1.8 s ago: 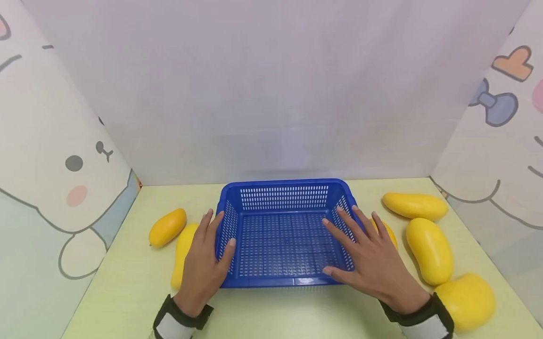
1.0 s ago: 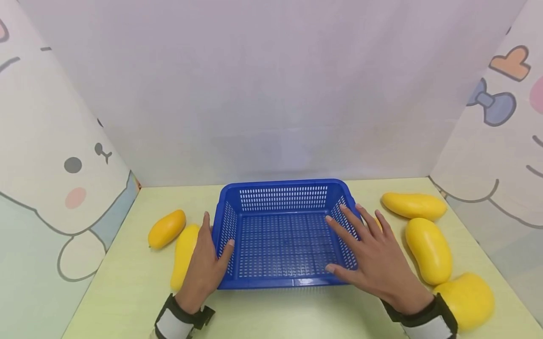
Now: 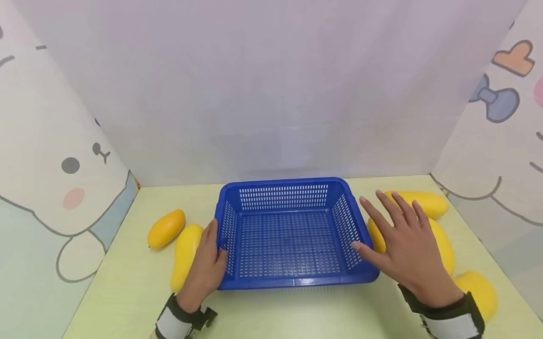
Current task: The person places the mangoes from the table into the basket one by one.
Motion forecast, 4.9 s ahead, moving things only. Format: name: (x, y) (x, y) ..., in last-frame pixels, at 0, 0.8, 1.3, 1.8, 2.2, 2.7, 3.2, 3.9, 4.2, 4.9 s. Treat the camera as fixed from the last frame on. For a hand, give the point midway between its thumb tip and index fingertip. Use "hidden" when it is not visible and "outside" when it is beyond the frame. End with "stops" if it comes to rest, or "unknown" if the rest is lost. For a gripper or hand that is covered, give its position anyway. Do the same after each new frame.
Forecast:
right hand: (362, 224) (384, 208) (386, 205) (382, 207) (376, 212) (371, 217) (370, 222) stops

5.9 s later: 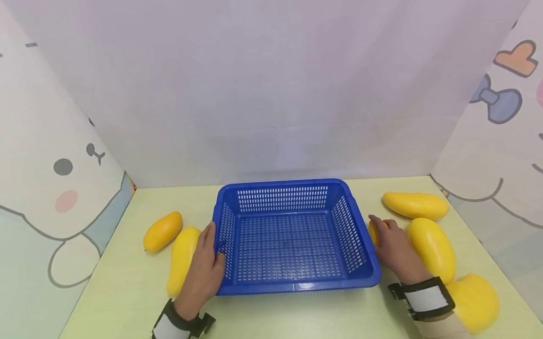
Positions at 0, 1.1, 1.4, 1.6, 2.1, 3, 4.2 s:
small orange-yellow mango: (380, 236) (388, 228) (391, 225) (393, 223) (393, 223) (388, 221) (382, 215)
right hand: (370, 227) (380, 218) (383, 215) (384, 214) (384, 212) (378, 213) (370, 207)

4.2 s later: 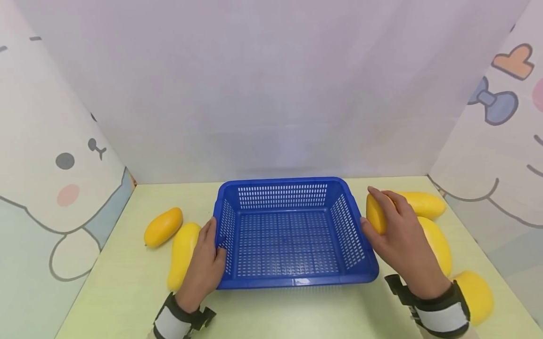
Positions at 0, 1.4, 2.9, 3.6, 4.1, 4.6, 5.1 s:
small orange-yellow mango: (380, 213) (343, 194) (304, 191) (289, 196) (274, 197) (263, 201) (252, 203)
right hand: (368, 205) (332, 188) (297, 188) (282, 194) (267, 196) (257, 200) (245, 202)

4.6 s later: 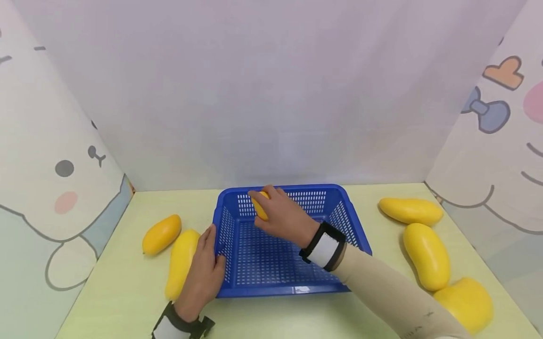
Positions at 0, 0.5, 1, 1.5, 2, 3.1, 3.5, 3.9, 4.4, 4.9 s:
small orange-yellow mango: (262, 207) (251, 210) (242, 214) (243, 217) (243, 226) (245, 235) stops
right hand: (256, 206) (245, 208) (236, 210) (236, 210) (234, 214) (235, 218) stops

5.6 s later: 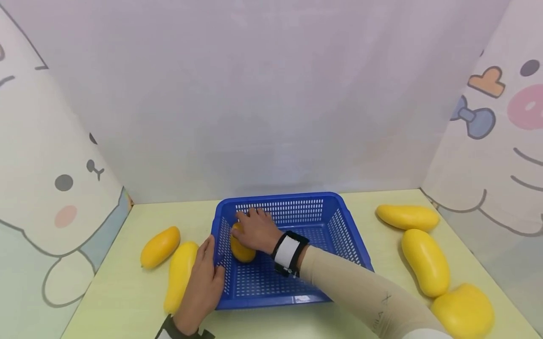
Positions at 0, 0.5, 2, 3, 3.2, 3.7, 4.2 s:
right hand: (238, 222) (231, 217) (246, 216) (274, 215) (279, 215) (289, 216) (310, 212)

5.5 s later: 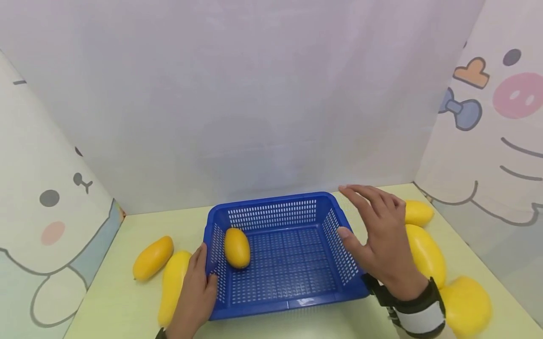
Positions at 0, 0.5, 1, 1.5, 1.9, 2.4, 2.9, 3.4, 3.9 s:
large oblong yellow mango: (425, 256) (425, 256) (425, 256) (425, 256) (425, 256) (425, 256) (425, 256) (415, 256) (409, 254)
right hand: (343, 208) (378, 199) (389, 193) (397, 195) (401, 204) (398, 215) (400, 225) (404, 233) (397, 233)

